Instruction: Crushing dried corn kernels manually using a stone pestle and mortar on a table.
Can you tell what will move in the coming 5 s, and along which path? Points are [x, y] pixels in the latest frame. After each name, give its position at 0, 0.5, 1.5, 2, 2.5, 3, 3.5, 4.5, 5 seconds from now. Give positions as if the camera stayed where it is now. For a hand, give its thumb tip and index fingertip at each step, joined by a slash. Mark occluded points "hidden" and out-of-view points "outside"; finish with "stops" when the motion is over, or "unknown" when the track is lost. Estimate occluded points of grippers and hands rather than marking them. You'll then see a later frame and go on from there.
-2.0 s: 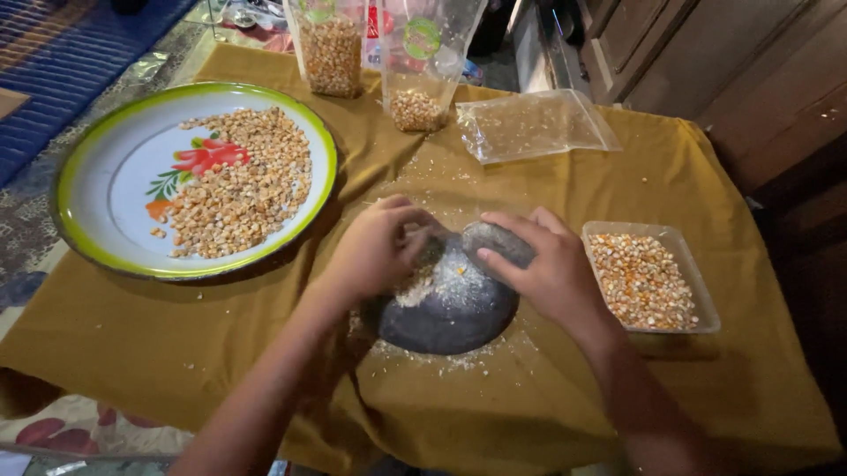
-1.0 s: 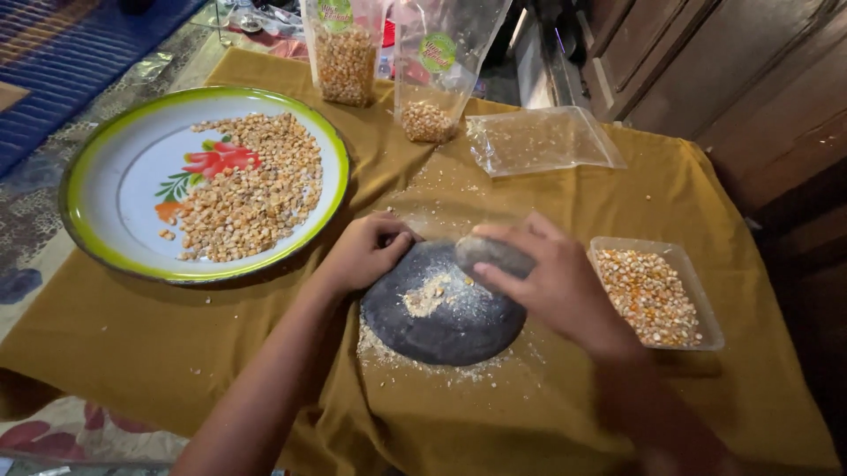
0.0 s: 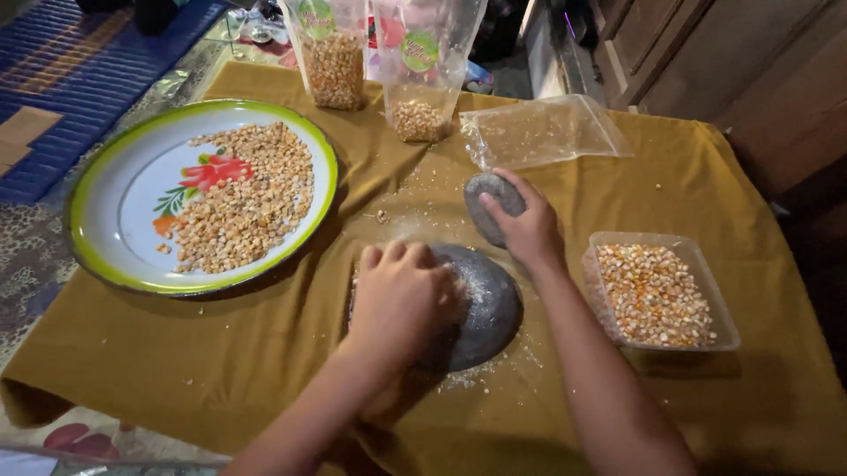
grey oval pestle stone: [492, 208] [492, 208] [491, 207] [493, 207] [492, 206] [493, 206] [492, 205] [501, 219] [473, 269]
left hand: [453, 295]/[446, 283] [461, 288]/[450, 295] [462, 288]/[462, 280] [450, 287]/[450, 279] [210, 185]/[216, 179] [410, 313]/[414, 301] [446, 300]/[437, 301] [425, 240]/[424, 251] [420, 237]/[420, 251]
right hand: [480, 203]/[493, 172] [479, 204]/[493, 171] [479, 204]/[493, 171] [480, 202]/[493, 171] [486, 194]/[494, 170] [482, 205]/[495, 174] [483, 205]/[494, 173] [487, 217]/[498, 185] [464, 284]/[456, 243]

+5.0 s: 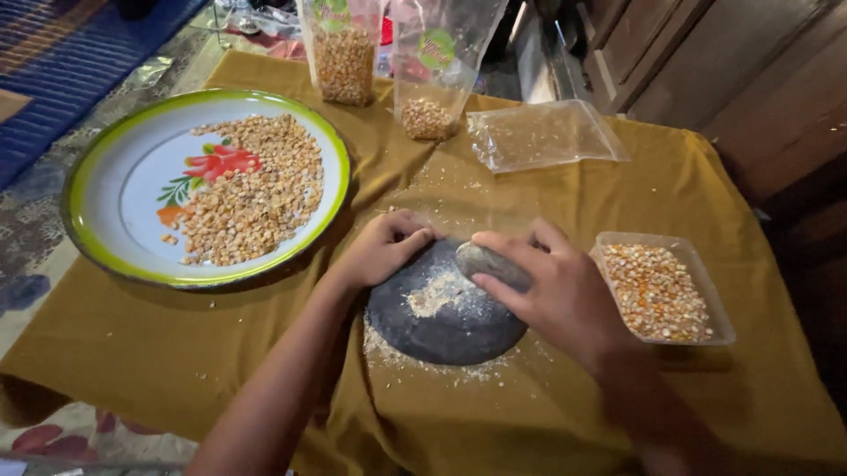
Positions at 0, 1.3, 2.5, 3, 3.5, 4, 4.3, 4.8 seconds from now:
grey oval pestle stone: [492, 266] [476, 267] [484, 264] [507, 200] [498, 212] stops
left hand: [435, 234]/[433, 248] [431, 230]/[442, 240] [429, 230]/[441, 240] [429, 241]/[439, 239] [465, 288]/[457, 285] [467, 288]/[462, 285] [465, 287]/[461, 287] [372, 224]/[373, 219]
right hand: [483, 281]/[476, 240] [468, 285]/[456, 252] [473, 278]/[464, 240] [491, 198]/[503, 162] [489, 207]/[500, 178] stops

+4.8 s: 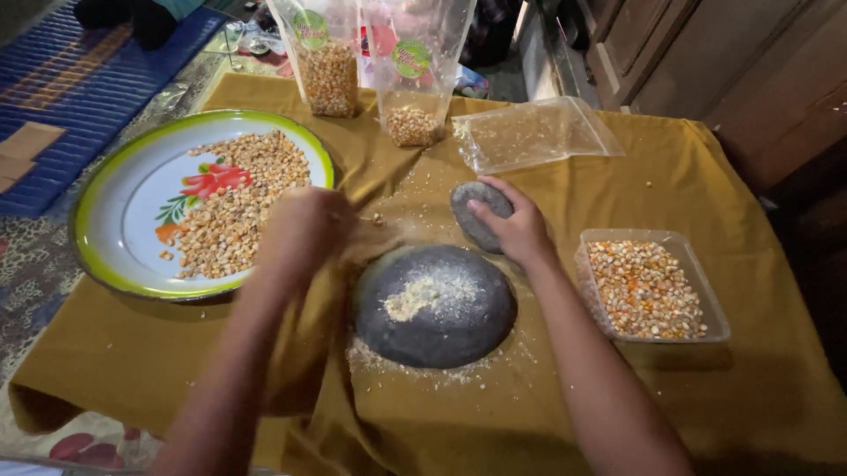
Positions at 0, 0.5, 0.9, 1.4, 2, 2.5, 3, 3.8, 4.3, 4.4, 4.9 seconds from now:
grey oval pestle stone: [480, 214] [479, 216] [479, 214] [480, 215] [480, 215] [479, 217] [479, 217] [459, 272] [462, 272] [465, 269] [481, 218]
left hand: [357, 232]/[359, 227] [197, 208]/[202, 223] [348, 269]/[362, 254] [436, 326]/[438, 322] [431, 314]/[432, 308] [443, 293]/[439, 285] [403, 228]/[402, 241] [400, 230]/[397, 243] [401, 230]/[396, 245] [400, 230]/[395, 245] [401, 233]/[400, 240]
right hand: [469, 212]/[479, 181] [471, 205]/[478, 181] [470, 202]/[478, 179] [470, 205]/[478, 181] [468, 212]/[478, 183] [467, 212]/[478, 182] [468, 215]/[478, 184] [454, 288]/[442, 256] [453, 287]/[452, 253] [455, 285]/[451, 249] [471, 202]/[489, 178]

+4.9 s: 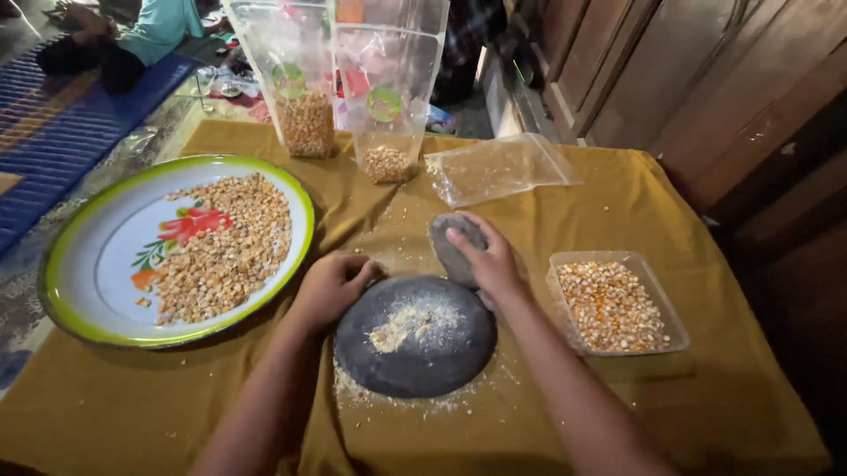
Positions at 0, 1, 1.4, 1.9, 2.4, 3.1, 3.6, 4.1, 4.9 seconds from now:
left hand: [381, 265]/[380, 272] [424, 329]/[421, 323] [316, 288]/[315, 278] [163, 259]/[166, 247] [517, 313]/[510, 292] [619, 318]/[607, 317] [633, 320]/[629, 323] [633, 310]/[636, 320] [421, 318]/[420, 322]

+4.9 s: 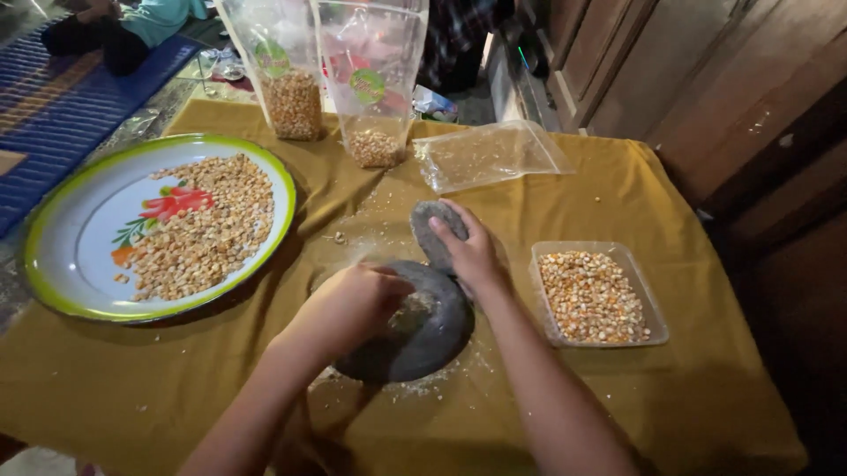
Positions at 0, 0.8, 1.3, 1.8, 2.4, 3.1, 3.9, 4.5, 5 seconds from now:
grey oval pestle stone: [438, 234] [439, 235] [438, 235] [438, 234] [438, 235] [448, 240] [411, 281] [412, 268] [408, 271]
pinch of whole corn kernels: hidden [393, 300] hidden hidden hidden [372, 296] stops
left hand: [396, 305]/[395, 309] [379, 305]/[393, 294] [404, 320]/[402, 315] [386, 337]/[403, 318] [420, 328]/[412, 326] [361, 262]/[372, 261] [357, 268]/[373, 259] stops
right hand: [432, 222]/[447, 198] [435, 222]/[447, 198] [433, 222]/[444, 199] [433, 223]/[447, 199] [433, 223]/[445, 200] [430, 243]/[444, 205] [408, 298]/[397, 262] [409, 289]/[399, 254] [407, 292]/[394, 259]

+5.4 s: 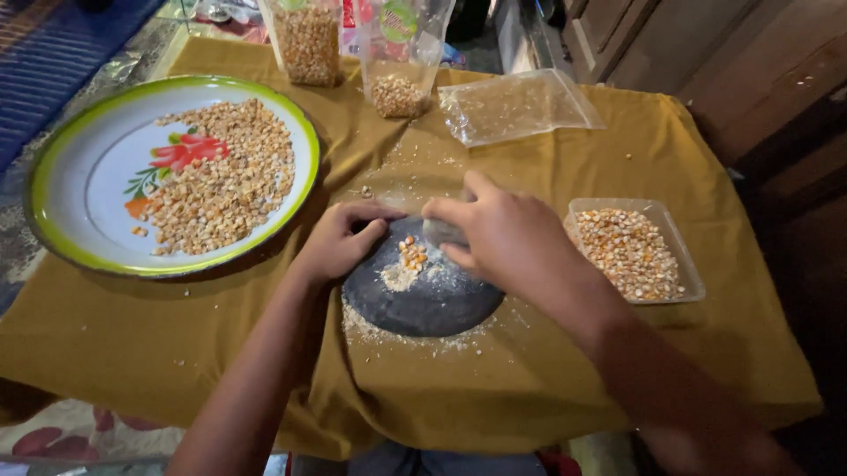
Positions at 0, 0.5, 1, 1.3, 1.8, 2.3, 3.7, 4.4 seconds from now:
grey oval pestle stone: [445, 233] [448, 223] [453, 221] [472, 182] [476, 190] [477, 196] stops
left hand: [385, 226]/[403, 216] [385, 226]/[403, 215] [385, 226]/[404, 216] [384, 226]/[403, 215] [441, 267]/[442, 255] [408, 251]/[415, 245] [409, 260]/[409, 258] [443, 261]/[433, 258]
right hand: [449, 250]/[436, 215] [447, 242]/[436, 204] [449, 244]/[438, 204] [460, 199]/[454, 152] [465, 187]/[470, 159] [462, 195]/[464, 165] stops

